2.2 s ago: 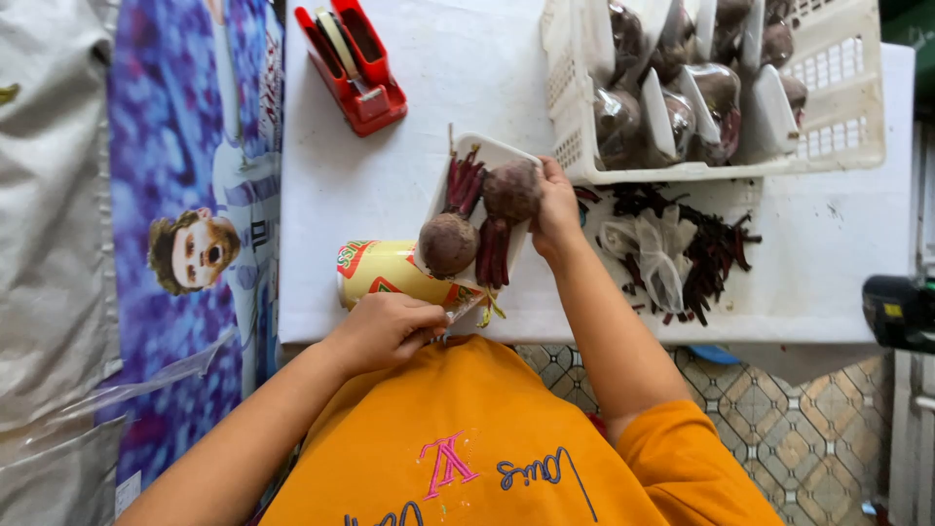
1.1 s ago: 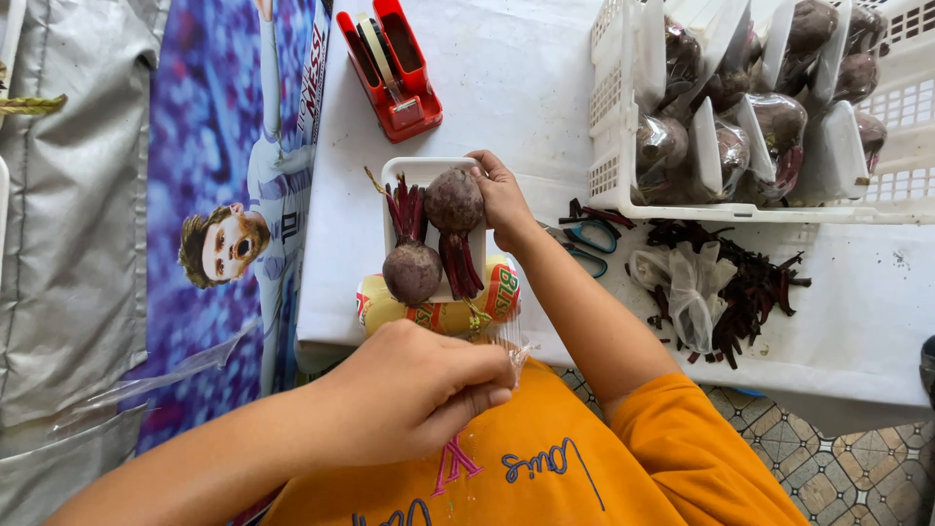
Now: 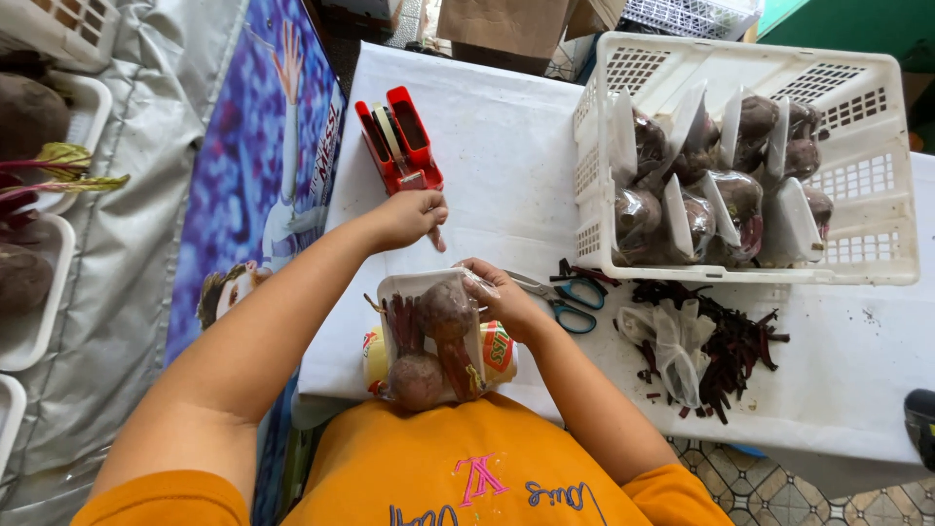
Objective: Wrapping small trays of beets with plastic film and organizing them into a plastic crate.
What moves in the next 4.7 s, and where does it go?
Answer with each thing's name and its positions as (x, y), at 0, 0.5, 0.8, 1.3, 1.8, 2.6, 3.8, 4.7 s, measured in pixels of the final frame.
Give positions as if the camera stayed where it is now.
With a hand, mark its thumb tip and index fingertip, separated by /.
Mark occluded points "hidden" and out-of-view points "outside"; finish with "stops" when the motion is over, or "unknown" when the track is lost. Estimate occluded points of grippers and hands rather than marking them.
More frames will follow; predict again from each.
left hand: (447, 216)/(447, 232) (431, 221)/(436, 235) (432, 217)/(434, 232) (430, 219)/(430, 232) (420, 241)/(408, 247) (356, 230)/(368, 241) (408, 286)/(407, 289) (415, 290)/(426, 277)
right hand: (461, 277)/(455, 272) (477, 248)/(451, 245) (453, 251)/(441, 259) (477, 220)/(471, 239) (454, 236)/(452, 252) (457, 236)/(453, 253) (461, 282)/(461, 290) (487, 269)/(469, 275)

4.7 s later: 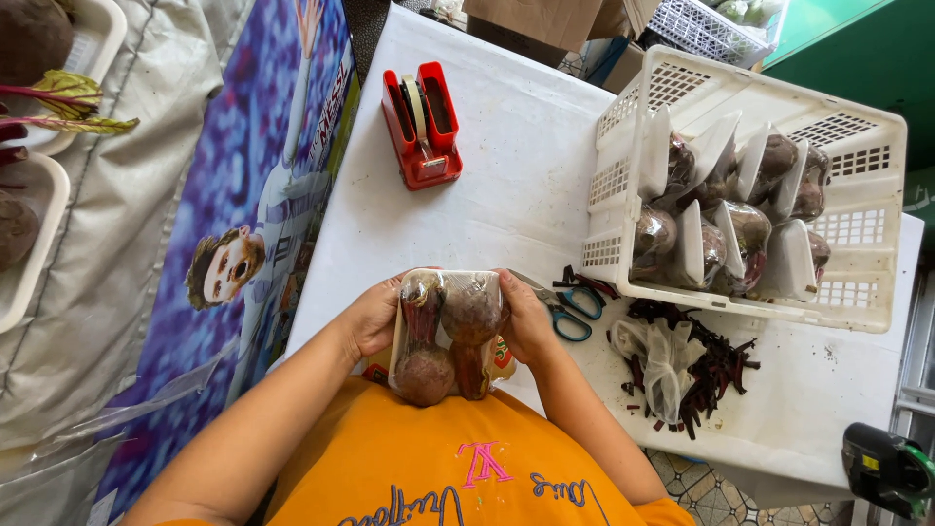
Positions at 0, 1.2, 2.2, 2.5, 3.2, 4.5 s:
white foam tray with two beets: (447, 333) (445, 311) (468, 272) (484, 291) (475, 388) (438, 400)
yellow roll of plastic film: (441, 359) (468, 331) (440, 340) (450, 335) (453, 273) (458, 317)
left hand: (432, 287)/(443, 274) (407, 240)/(445, 258) (415, 182)/(449, 213) (411, 186)/(455, 218) (424, 295)/(462, 323) (403, 330)/(431, 355)
right hand: (503, 273)/(482, 275) (499, 307)/(506, 281) (494, 307)/(516, 272) (530, 282)/(520, 277) (491, 238)/(503, 226) (504, 335)/(463, 352)

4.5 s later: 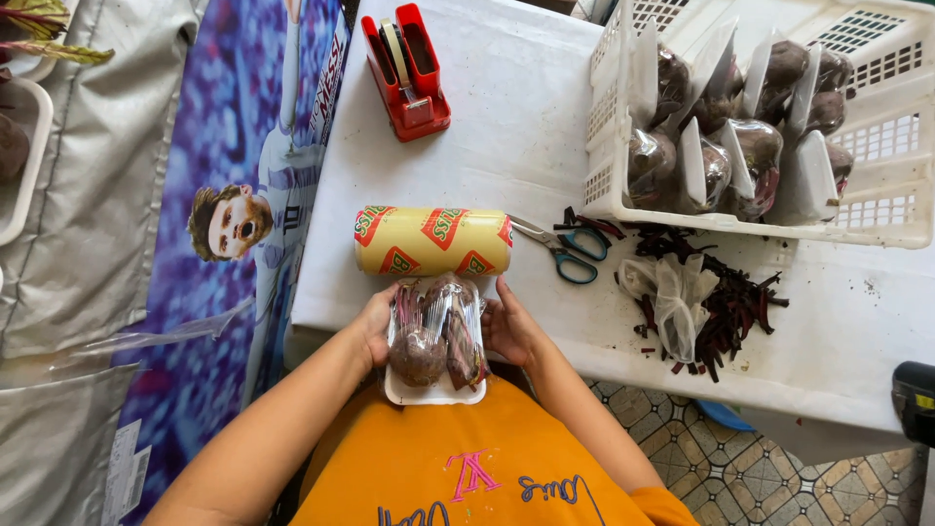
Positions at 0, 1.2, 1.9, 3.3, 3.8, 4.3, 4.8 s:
white foam tray with two beets: (435, 340) (442, 334) (442, 341) (438, 341) (437, 347) (436, 305) (431, 333)
blue-handled scissors: (557, 244) (557, 244) (557, 244) (523, 268) (488, 258) (377, 278) (556, 273)
left hand: (402, 281)/(431, 303) (390, 274)/(439, 295) (387, 253)/(448, 284) (411, 268)/(440, 289) (416, 267)/(448, 287) (405, 259)/(396, 257) (395, 232)/(434, 247)
right hand: (500, 277)/(464, 301) (457, 266)/(446, 262) (457, 270)/(448, 267) (542, 277)/(517, 247) (493, 269)/(472, 247) (399, 288)/(381, 256) (560, 293)/(561, 260)

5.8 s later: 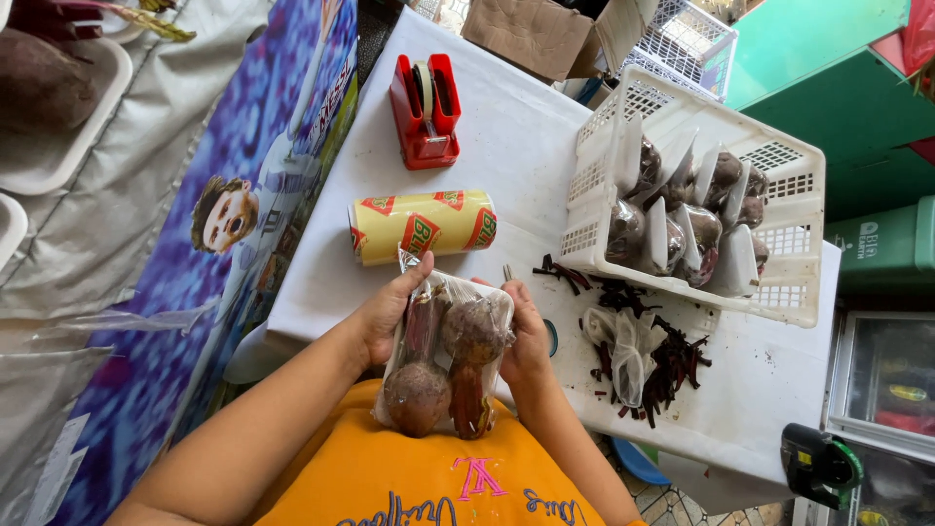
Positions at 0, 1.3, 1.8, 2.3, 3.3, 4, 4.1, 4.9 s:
white foam tray with two beets: (446, 355) (451, 357) (446, 355) (434, 359) (422, 361) (416, 364) stops
left hand: (441, 251)/(474, 295) (393, 304)/(399, 318) (389, 336)/(388, 341) (390, 316)/(385, 329) (375, 313)/(378, 323) (363, 287)/(358, 302) (350, 285)/(347, 293) (406, 297)/(410, 298)
right hand: (511, 287)/(500, 298) (512, 284)/(487, 284) (508, 286)/(484, 286) (507, 288)/(483, 286) (494, 286)/(467, 286) (482, 286)/(454, 285) (480, 287)/(454, 288) (473, 287)/(448, 287)

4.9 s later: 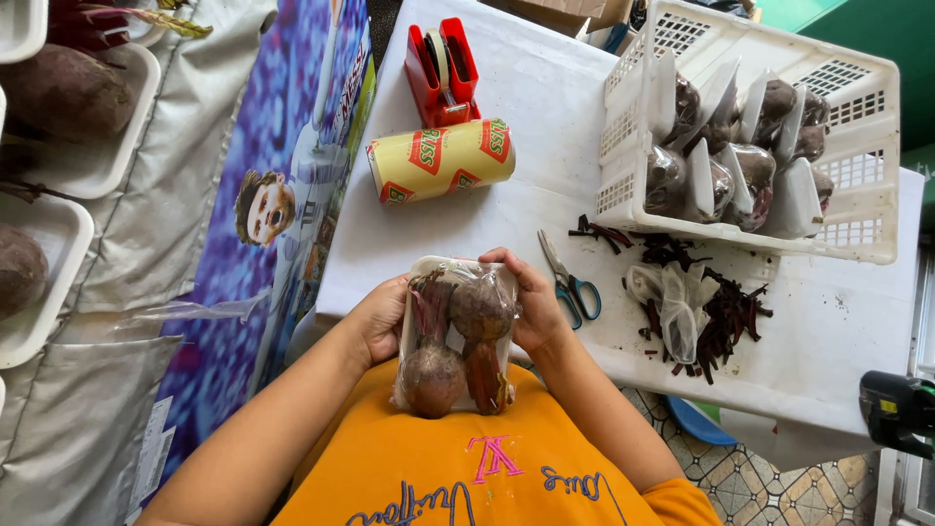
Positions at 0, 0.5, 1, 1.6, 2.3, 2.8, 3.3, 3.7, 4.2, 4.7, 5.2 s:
white foam tray with two beets: (456, 335) (454, 334) (446, 327) (441, 321) (442, 321) (442, 326) (437, 327) (443, 332) (447, 336) (450, 336) (429, 241)
left hand: (440, 266)/(444, 268) (444, 258)/(458, 270) (387, 244)/(445, 265) (375, 241)/(431, 257) (373, 248)/(420, 258) (375, 254)/(408, 261) (368, 255)/(404, 257) (374, 252)/(434, 267) (381, 249)/(449, 272) (388, 249)/(450, 277) (320, 226)/(372, 198)
right hand: (506, 252)/(481, 255) (501, 251)/(476, 253) (528, 273)/(515, 278) (518, 279)/(511, 287) (510, 266)/(493, 297) (527, 263)/(528, 282) (515, 263)/(513, 297) (518, 262)/(510, 273) (477, 259)/(473, 277) (473, 271)/(450, 275) (527, 258)/(467, 241)

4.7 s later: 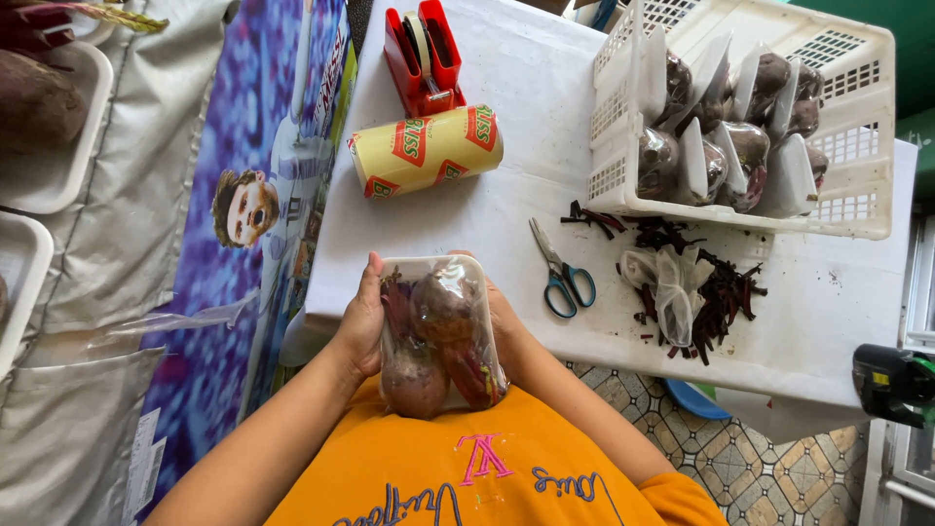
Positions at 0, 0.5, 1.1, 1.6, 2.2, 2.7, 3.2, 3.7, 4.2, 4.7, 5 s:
white foam tray with two beets: (440, 335) (414, 238) (506, 330) (484, 327) (480, 321) (486, 318) (483, 321) (478, 317) (474, 324) (486, 319) (488, 324)
left hand: (372, 248)/(438, 273) (298, 228)/(353, 196) (444, 255)/(467, 262) (438, 265)/(459, 272) (419, 261)/(445, 280) (427, 258)/(457, 281) (426, 268)/(447, 273) (418, 265)/(440, 274) (413, 274)/(430, 277) (469, 299)/(476, 276) (483, 306)/(480, 296)
right hand: (461, 267)/(437, 272) (516, 250)/(453, 235) (518, 237)/(502, 265) (522, 210)/(494, 251) (545, 294)/(529, 301) (543, 288)/(526, 286) (574, 278)/(562, 285) (567, 270)/(560, 279) (570, 257)/(564, 263) (547, 258)/(538, 266) (545, 255)/(538, 260)

